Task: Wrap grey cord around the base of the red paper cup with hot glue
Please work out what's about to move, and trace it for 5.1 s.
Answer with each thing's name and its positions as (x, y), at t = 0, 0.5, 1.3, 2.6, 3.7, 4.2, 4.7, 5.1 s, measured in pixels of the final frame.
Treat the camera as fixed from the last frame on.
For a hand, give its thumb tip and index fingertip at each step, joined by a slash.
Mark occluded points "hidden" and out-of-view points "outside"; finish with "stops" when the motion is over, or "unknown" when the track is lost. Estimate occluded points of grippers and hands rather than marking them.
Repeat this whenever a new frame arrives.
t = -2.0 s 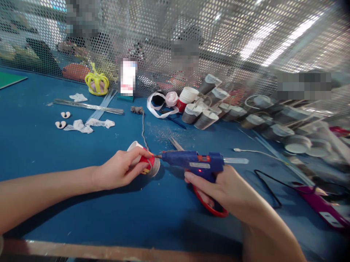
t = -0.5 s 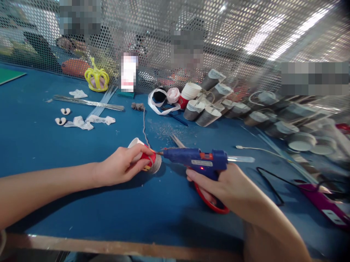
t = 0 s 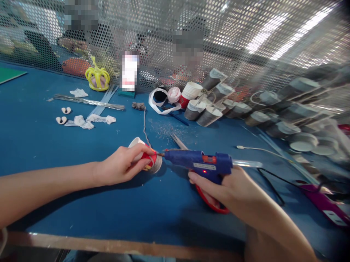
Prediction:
blue hot glue gun: (203, 162) (204, 165) (205, 170) (204, 165) (200, 162) (205, 165) (207, 169) (206, 174)
left hand: (146, 159)/(153, 155) (147, 160)/(154, 155) (148, 159)/(153, 157) (148, 161)/(154, 156) (150, 166)/(155, 165) (150, 166)/(155, 165) (149, 165)/(155, 160) (148, 163)/(154, 160)
right hand: (185, 171)/(210, 196) (187, 174)/(213, 197) (189, 179)/(211, 198) (190, 171)/(205, 190) (185, 171)/(207, 192) (189, 174)/(212, 192) (193, 173)/(211, 192) (191, 183)/(212, 201)

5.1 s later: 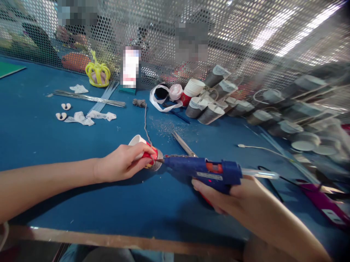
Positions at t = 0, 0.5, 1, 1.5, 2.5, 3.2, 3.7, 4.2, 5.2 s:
red paper cup: (149, 154) (149, 153) (148, 154) (148, 155) (151, 164) (150, 163) (154, 170) stops
blue hot glue gun: (209, 171) (207, 173) (207, 164) (227, 135) (214, 146) stops
grey cord: (145, 124) (145, 124) (145, 124) (145, 124) (148, 123) (168, 122) (159, 130) (154, 133) (149, 134)
left hand: (149, 160)/(154, 157) (148, 159)/(154, 158) (148, 160)/(155, 156) (149, 161)/(154, 160) (153, 179)/(159, 176) (151, 159)/(154, 154) (151, 171)/(158, 165) (150, 174)/(158, 171) (150, 173)/(155, 172)
right hand: (192, 181)/(213, 199) (193, 182)/(215, 201) (190, 170)/(205, 185) (207, 144)/(216, 149) (149, 144)/(145, 147) (180, 132)/(180, 140) (170, 136)/(171, 145) (163, 140)/(165, 150) (154, 147)/(159, 156)

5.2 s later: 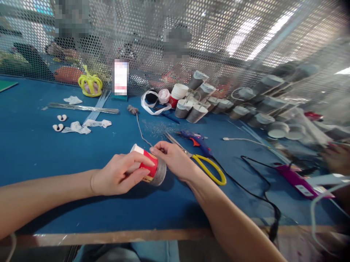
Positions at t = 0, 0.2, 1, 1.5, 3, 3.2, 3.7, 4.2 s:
red paper cup: (149, 166) (149, 166) (145, 145) (144, 152) (141, 152) (141, 151) stops
blue hot glue gun: (197, 140) (197, 140) (197, 140) (197, 140) (199, 133) (204, 124) (192, 148) (187, 155)
grey cord: (143, 136) (142, 136) (137, 124) stops
left hand: (146, 169)/(151, 167) (145, 163)/(149, 160) (144, 151)/(147, 135) (145, 148)/(151, 141) (141, 149)/(146, 144) (141, 149)/(144, 143) (141, 149)/(144, 144) (141, 150)/(146, 145)
right hand: (149, 147)/(154, 155) (149, 147)/(154, 155) (153, 144)/(159, 152) (163, 134)/(157, 141) (195, 136)/(198, 135) (193, 134)/(196, 136) (178, 155)/(179, 162) (187, 158)/(176, 168)

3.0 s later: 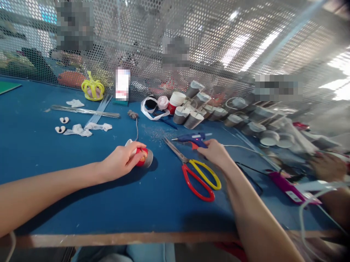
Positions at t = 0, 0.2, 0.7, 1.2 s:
blue hot glue gun: (195, 139) (200, 130) (190, 153) (185, 160)
right hand: (192, 141)/(195, 140) (190, 140)/(193, 142) (176, 159)/(177, 165) (184, 162)/(173, 172)

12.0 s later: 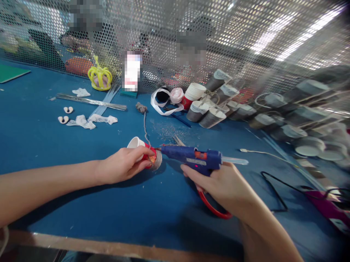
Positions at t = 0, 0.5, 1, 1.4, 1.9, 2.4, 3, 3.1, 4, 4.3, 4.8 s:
red paper cup: (147, 154) (147, 155) (147, 154) (146, 153) (146, 154) (146, 158) (147, 160) (148, 161) (152, 171) stops
blue hot glue gun: (196, 158) (196, 157) (203, 163) (201, 171) (222, 143) (208, 140) (217, 159) stops
grey cord: (144, 127) (144, 127) (144, 127) (144, 127) (144, 127) (144, 127) (149, 128) (155, 127) (154, 136) (151, 136) (149, 136)
left hand: (148, 160)/(153, 158) (150, 161)/(154, 158) (149, 158)/(154, 154) (147, 157)/(152, 155) (147, 156)/(151, 154) (151, 166)/(154, 161) (150, 168)/(156, 164) (149, 164)/(157, 156) (151, 176)/(155, 170) (152, 180)/(156, 175) (151, 179)/(156, 175)
right hand: (182, 166)/(195, 178) (181, 164)/(196, 178) (186, 168)/(194, 179) (185, 177)/(194, 186) (206, 152)/(214, 154) (207, 140)/(209, 138) (151, 140)/(152, 142) (164, 134)/(163, 140) (164, 138)/(163, 145) (159, 141)/(160, 149) (153, 148)/(156, 154)

